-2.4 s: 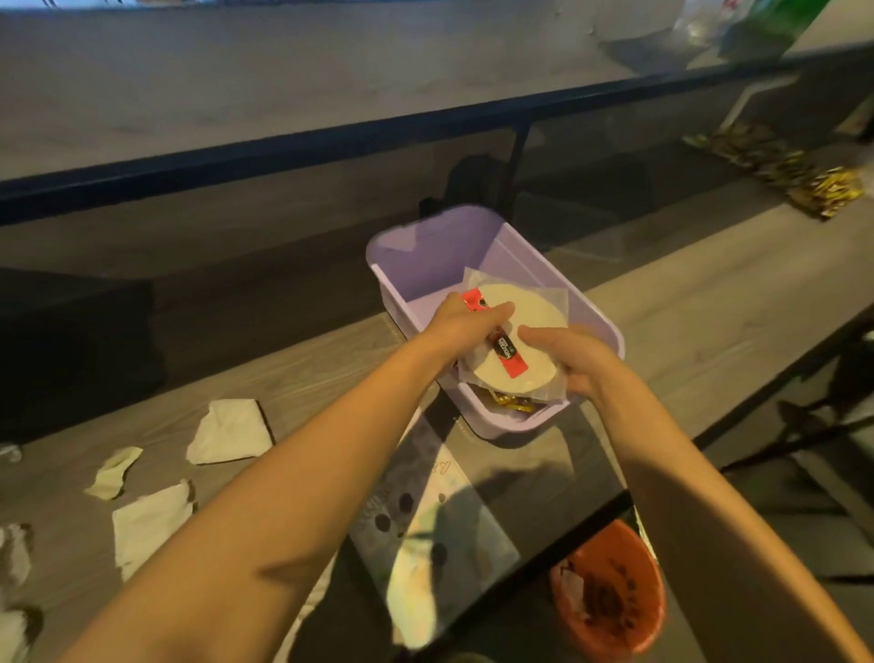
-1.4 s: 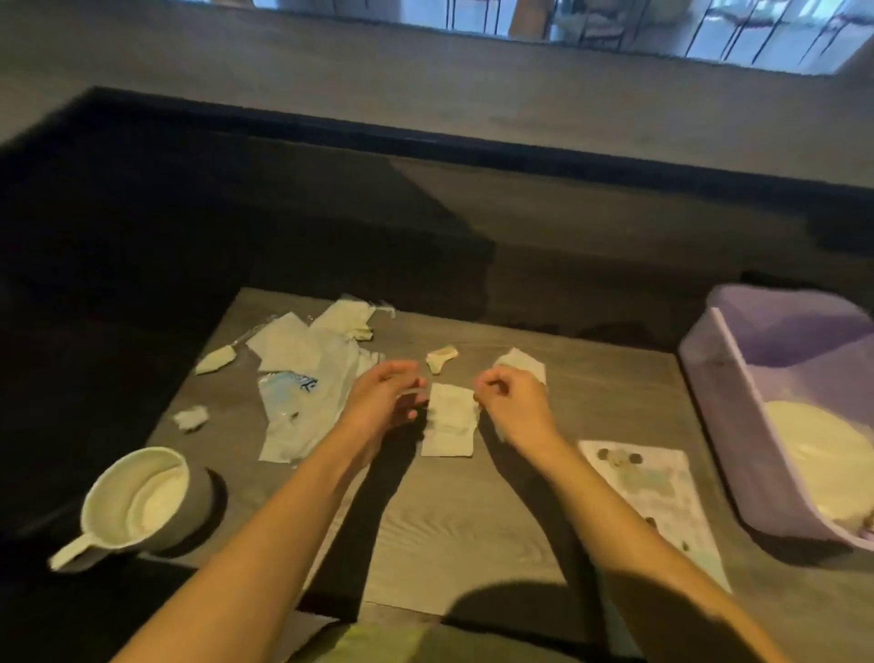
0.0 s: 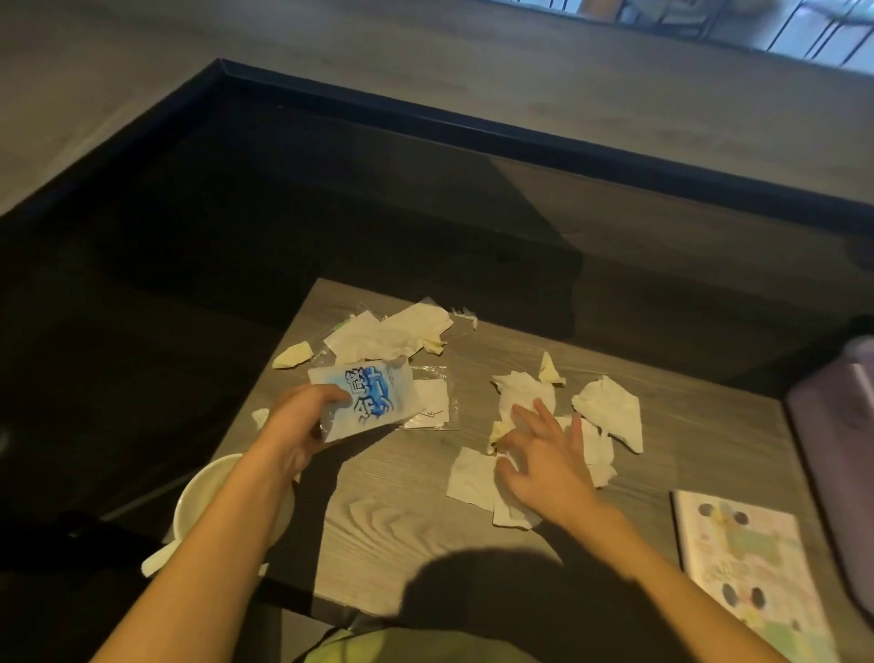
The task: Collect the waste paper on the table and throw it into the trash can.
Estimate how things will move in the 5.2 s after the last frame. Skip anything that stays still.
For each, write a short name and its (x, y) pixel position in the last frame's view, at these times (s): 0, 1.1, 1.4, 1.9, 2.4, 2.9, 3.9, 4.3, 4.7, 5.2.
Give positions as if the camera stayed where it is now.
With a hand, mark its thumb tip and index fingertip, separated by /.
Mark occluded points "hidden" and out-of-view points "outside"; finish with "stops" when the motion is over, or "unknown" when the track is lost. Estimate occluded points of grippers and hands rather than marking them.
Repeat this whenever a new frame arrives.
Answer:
blue and white cooling sheet packet: (363, 396) (383, 458) (435, 490) (363, 458) (323, 421) (325, 418) (463, 437) (597, 444) (857, 495) outside
clear packet with white card: (429, 401) (502, 421) (458, 449) (360, 439) (324, 408) (321, 405) (473, 425) (640, 444) outside outside
clear packet with round logo: (350, 336) (350, 336) (350, 336) (350, 336) (350, 336) (366, 333) (478, 416) (642, 442) outside outside
bunch of white waste tissues: (526, 451) (542, 423) stops
rectangular white tissue piece: (380, 347) (380, 347) (380, 347) (369, 357) (410, 403) (443, 403) stops
left hand: (353, 396)/(347, 386) (398, 403)/(400, 418) (429, 402)/(466, 420) (362, 413)/(357, 397) (321, 381)/(316, 366) (319, 368)/(326, 361) (479, 365)/(498, 369) (655, 422)/(657, 391) outside outside
right hand: (495, 454)/(489, 441) (492, 417)/(490, 422) (453, 455)/(450, 450) (389, 353)/(383, 337) (404, 388)/(407, 388) (360, 385)/(341, 344) (508, 344)/(500, 346) (654, 434)/(640, 410) outside outside

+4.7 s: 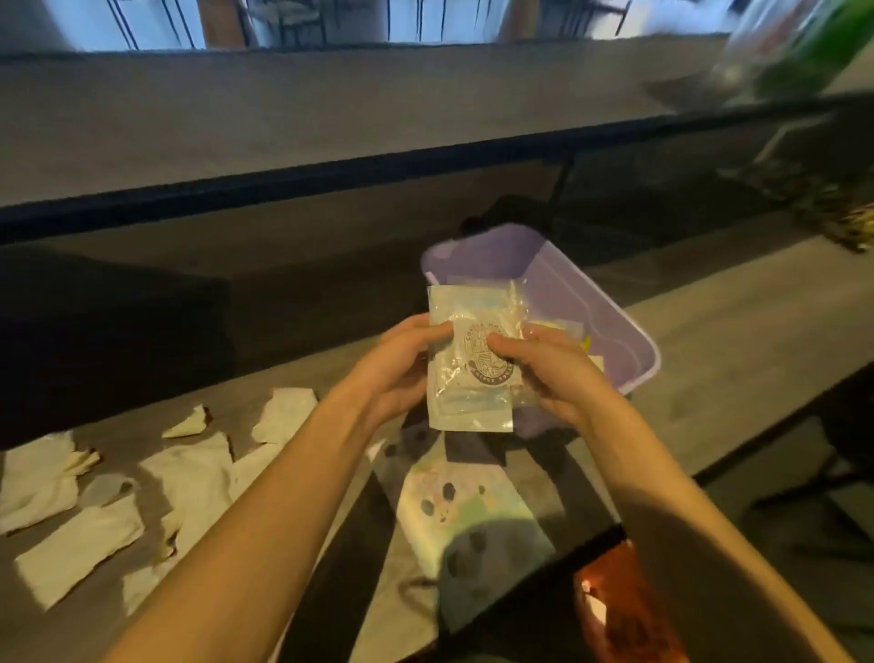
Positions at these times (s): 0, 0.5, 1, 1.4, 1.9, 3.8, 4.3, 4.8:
blue and white cooling sheet packet: (471, 366) (577, 358) (557, 360) stops
clear packet with white card: (475, 358) (580, 356) (562, 361) (549, 365) stops
clear packet with round logo: (483, 353) (589, 355) (564, 364) (544, 370) stops
bunch of white waste tissues: (198, 492) (198, 492) (198, 492) (227, 510) (155, 574) hidden hidden outside
angular white tissue piece: (285, 414) (285, 414) (285, 414) (287, 418) (185, 478) hidden hidden hidden
folded white tissue piece: (37, 481) (37, 481) (37, 481) (37, 481) (37, 481) (37, 481) (74, 451) (151, 541)
left hand: (457, 332)/(463, 319) (570, 323)/(564, 317) (387, 334)/(400, 327) (134, 506)/(150, 496) outside/(13, 631) unknown
right hand: (487, 342)/(482, 336) (594, 349)/(591, 339) (502, 329)/(507, 309) (271, 462)/(294, 386) (131, 590)/(136, 513) unknown

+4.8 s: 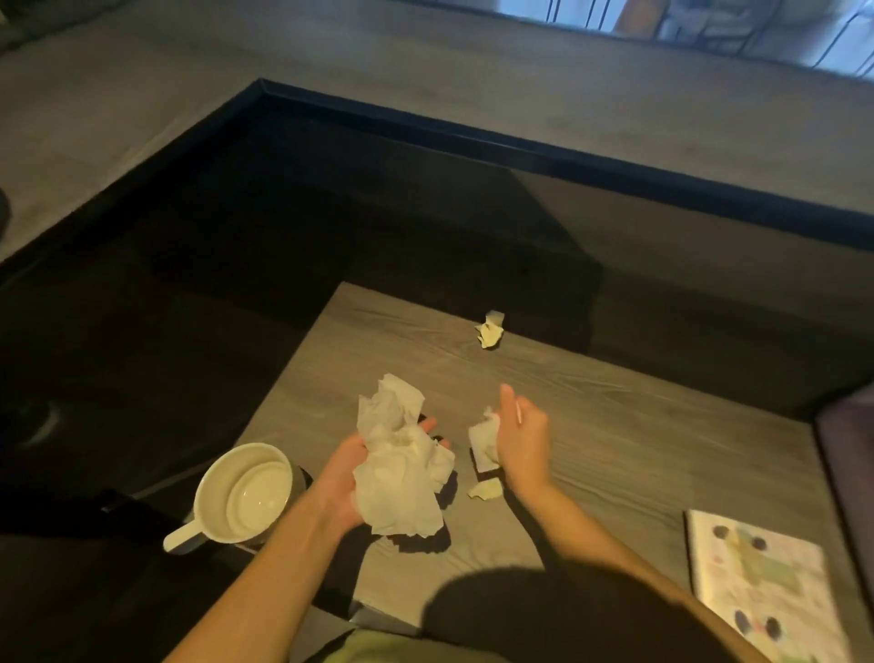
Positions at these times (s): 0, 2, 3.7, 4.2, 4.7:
bunch of white waste tissues: (400, 461) (384, 452) outside outside outside
left hand: (392, 415)/(433, 423) (387, 421)/(410, 404) outside unknown
right hand: (503, 388)/(488, 417) (431, 443)/(450, 394) outside outside outside

